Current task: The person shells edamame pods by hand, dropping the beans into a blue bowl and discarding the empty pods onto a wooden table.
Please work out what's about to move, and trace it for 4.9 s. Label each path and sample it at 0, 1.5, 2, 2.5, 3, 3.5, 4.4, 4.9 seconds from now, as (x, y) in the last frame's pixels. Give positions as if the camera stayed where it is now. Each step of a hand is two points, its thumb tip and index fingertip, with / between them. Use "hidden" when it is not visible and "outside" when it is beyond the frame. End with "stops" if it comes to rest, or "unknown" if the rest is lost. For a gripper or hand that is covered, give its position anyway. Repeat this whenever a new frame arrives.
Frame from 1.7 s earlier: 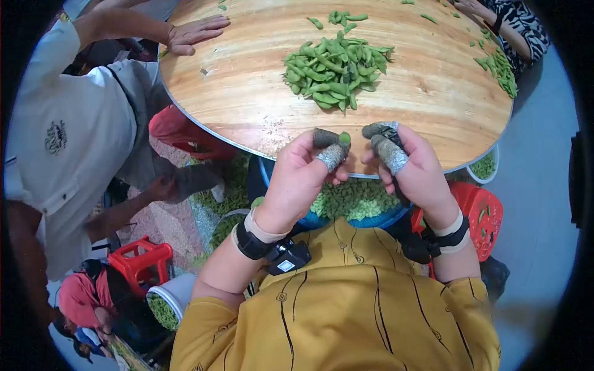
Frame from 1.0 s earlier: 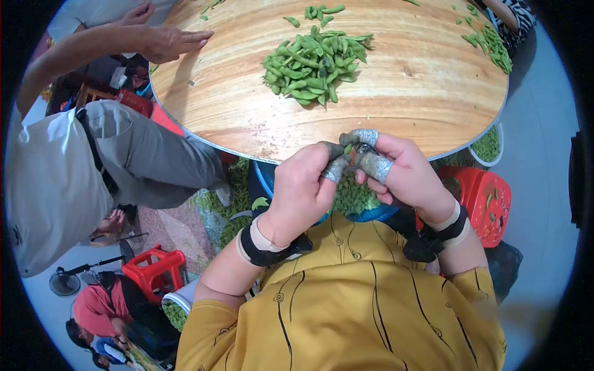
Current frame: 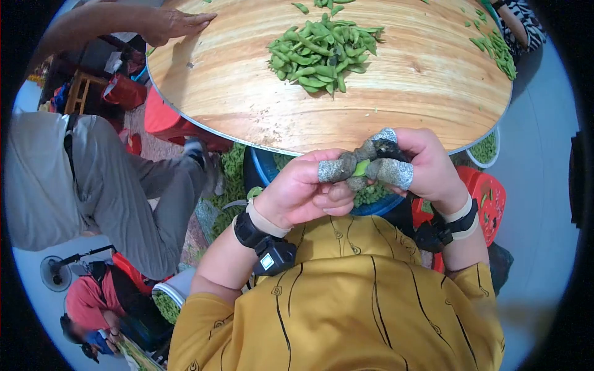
small black-handled knife: (387, 150) (381, 108) (376, 137) (376, 160) (378, 162) (370, 161) (393, 67) (393, 115)
green edamame pod: hidden (345, 136) (353, 126) (358, 157) (357, 161) (356, 170) hidden hidden
green edamame pod: hidden hidden hidden hidden hidden hidden (288, 96) (301, 91)
left hand: (342, 158)/(363, 172) (325, 147)/(341, 127) (345, 154)/(353, 155) (339, 162)/(353, 178) (340, 155)/(351, 175) (330, 189)/(348, 190) (286, 168)/(293, 153) (283, 111)/(288, 97)
right hand: (373, 167)/(363, 160) (361, 125)/(354, 113) (380, 156)/(356, 131) (380, 166)/(352, 150) (379, 174)/(358, 158) (368, 178)/(373, 161) (379, 81)/(387, 78) (460, 209)/(466, 204)

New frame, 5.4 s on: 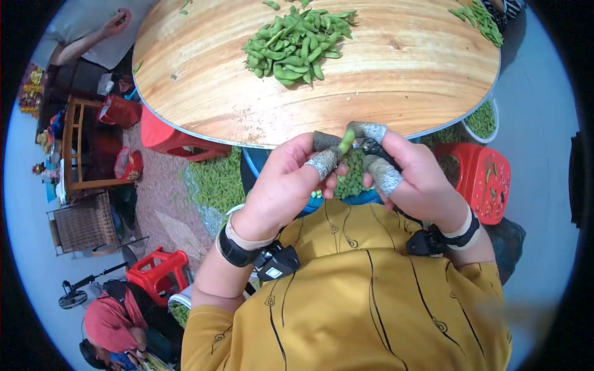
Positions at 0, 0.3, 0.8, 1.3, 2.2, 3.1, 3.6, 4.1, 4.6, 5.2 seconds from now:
small black-handled knife: (373, 148) (374, 141) (363, 137) (361, 136) (338, 165) (344, 163) (306, 39) (332, 45) (363, 111) (362, 124)
green edamame pod: (346, 142) (350, 135) (346, 137) (336, 130) (322, 173) (318, 175) hidden hidden hidden hidden
green edamame pod: hidden hidden hidden hidden hidden hidden hidden (312, 51) (321, 109) (342, 124)
left hand: (334, 155)/(345, 148) (341, 154)/(350, 142) (332, 155)/(342, 147) (333, 149)/(337, 155) (312, 178)/(309, 179) (313, 194)/(316, 199) (244, 198)/(235, 191) (294, 148)/(305, 134) (318, 126)/(333, 118) (328, 137)/(326, 133)
right hand: (382, 165)/(355, 128) (379, 159)/(354, 124) (370, 148)/(342, 136) (371, 155)/(343, 140) (343, 178)/(343, 164) (332, 178)/(333, 162) (307, 51)/(311, 32) (326, 60)/(332, 48) (359, 132)/(343, 111) (361, 139)/(336, 119)

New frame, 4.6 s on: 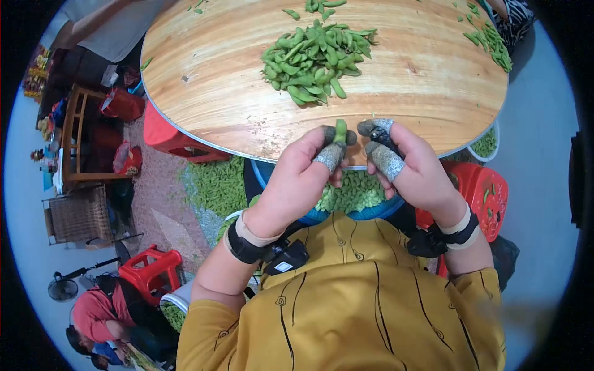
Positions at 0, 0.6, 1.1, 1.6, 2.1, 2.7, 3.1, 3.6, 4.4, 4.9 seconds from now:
small black-handled knife: (381, 137) (379, 150) (372, 159) (385, 172) (373, 179) (361, 186) (370, 183) (374, 98) (387, 151) (391, 173)
green edamame pod: (341, 132) (360, 149) (354, 156) (362, 175) (339, 184) (348, 195) (271, 184) hidden hidden hidden
green edamame pod: (338, 88) (338, 88) (338, 88) (338, 88) (338, 88) (338, 88) (338, 88) (353, 101) (365, 139) (370, 167)
left hand: (337, 149)/(352, 141) (346, 160)/(343, 155) (335, 167)/(336, 158) (350, 197)/(352, 193) (322, 203)/(333, 203) (336, 212)/(347, 215) (262, 202)/(261, 190) (312, 186)/(321, 165) (356, 165)/(364, 160) (353, 172)/(360, 182)
right hand: (376, 158)/(362, 135) (378, 165)/(354, 143) (375, 175)/(351, 161) (377, 178)/(373, 158) (365, 199)/(371, 187) (359, 206)/(364, 191) (365, 191)/(366, 179) (368, 112)/(376, 104) (392, 172)/(369, 141) (395, 179)/(366, 161)

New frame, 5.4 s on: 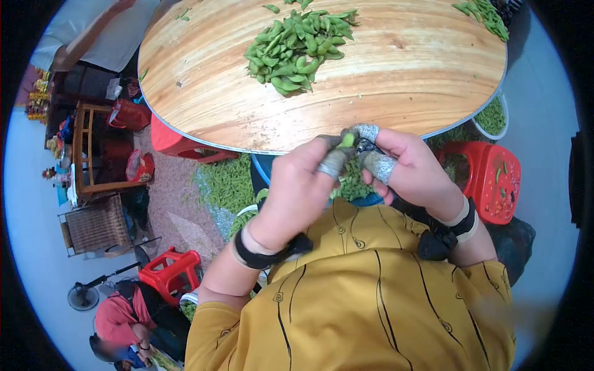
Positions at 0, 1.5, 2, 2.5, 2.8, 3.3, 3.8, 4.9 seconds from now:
small black-handled knife: (367, 147) (369, 169) (346, 29) (369, 77) (384, 116) (373, 133) (363, 142) (352, 182)
green edamame pod: (346, 142) (348, 184) hidden hidden hidden hidden hidden hidden
green edamame pod: hidden hidden (329, 55) (330, 97) (343, 109) (354, 131) (346, 140) (341, 193)
left hand: (338, 158)/(340, 152) (343, 199)/(340, 196) (291, 195)/(279, 192) (336, 110)/(355, 114) (341, 133)/(355, 132) (339, 150)/(339, 144) (324, 163)/(327, 155) (327, 206)/(331, 204)
right hand: (369, 161)/(347, 148) (356, 190)/(356, 186) (335, 41)/(347, 43) (361, 142)/(359, 136) (385, 134)/(365, 111) (376, 151)/(349, 133) (365, 160)/(343, 144) (347, 201)/(355, 180)

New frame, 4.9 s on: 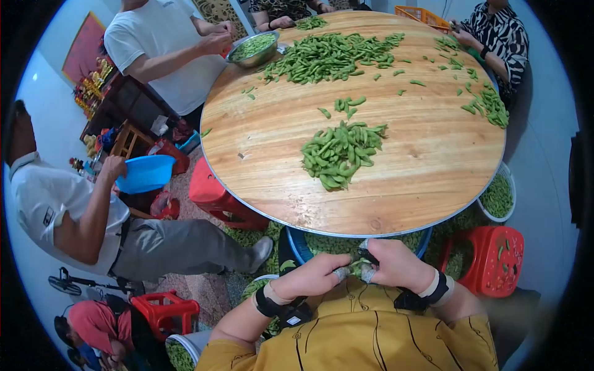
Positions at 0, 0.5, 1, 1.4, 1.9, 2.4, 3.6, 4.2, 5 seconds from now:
small black-handled knife: (368, 256) (362, 254) (367, 253) (367, 247) (375, 242) (370, 242) (374, 227) (381, 237) (360, 212)
green edamame pod: (358, 263) (354, 265) (342, 256) (351, 257) (358, 255) (321, 258) hidden hidden hidden
green edamame pod: hidden hidden hidden hidden hidden hidden (357, 222) (360, 233) (288, 260)
left hand: (347, 271)/(350, 271) (345, 271)/(349, 265) (332, 253)/(330, 260) (345, 258)/(340, 260) (352, 265)/(356, 268) (315, 266)/(305, 265) (347, 236)/(357, 227) (349, 233)/(355, 234) (285, 265)/(276, 259)
right hand: (362, 270)/(370, 255) (359, 267)/(363, 252) (364, 258)/(364, 250) (351, 258)/(360, 251) (359, 257)/(361, 253) (367, 249)/(367, 239) (373, 240)/(362, 223) (371, 239)/(363, 225) (359, 219)/(361, 214)

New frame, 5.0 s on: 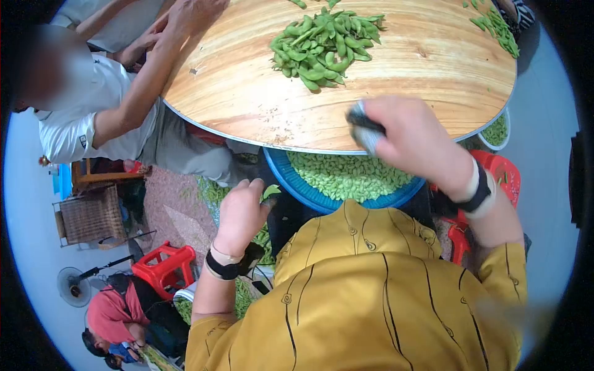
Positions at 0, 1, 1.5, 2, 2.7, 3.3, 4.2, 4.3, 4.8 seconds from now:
small black-handled knife: (365, 122) (389, 150) (387, 151) (402, 153) (345, 69) (388, 87) (402, 129) (401, 136) (391, 154)
green edamame pod: hidden (358, 134) (369, 151) (376, 159) hidden hidden hidden hidden hidden
green edamame pod: hidden hidden hidden hidden hidden hidden (379, 128) (379, 135) (371, 153)
left hand: (268, 199)/(255, 194) (349, 149)/(359, 151) (354, 163)/(358, 163) (354, 158)/(370, 170) (272, 201)/(256, 200) (348, 128)/(362, 92) (369, 146)/(379, 134) (367, 150)/(374, 137) (354, 168)/(355, 158)
right hand: (364, 131)/(366, 124) (384, 166)/(370, 142) (392, 167)/(367, 145) (384, 166)/(378, 156) (353, 79)/(350, 68) (371, 107)/(375, 108) (404, 143)/(381, 121) (402, 146)/(379, 127) (396, 174)/(369, 157)

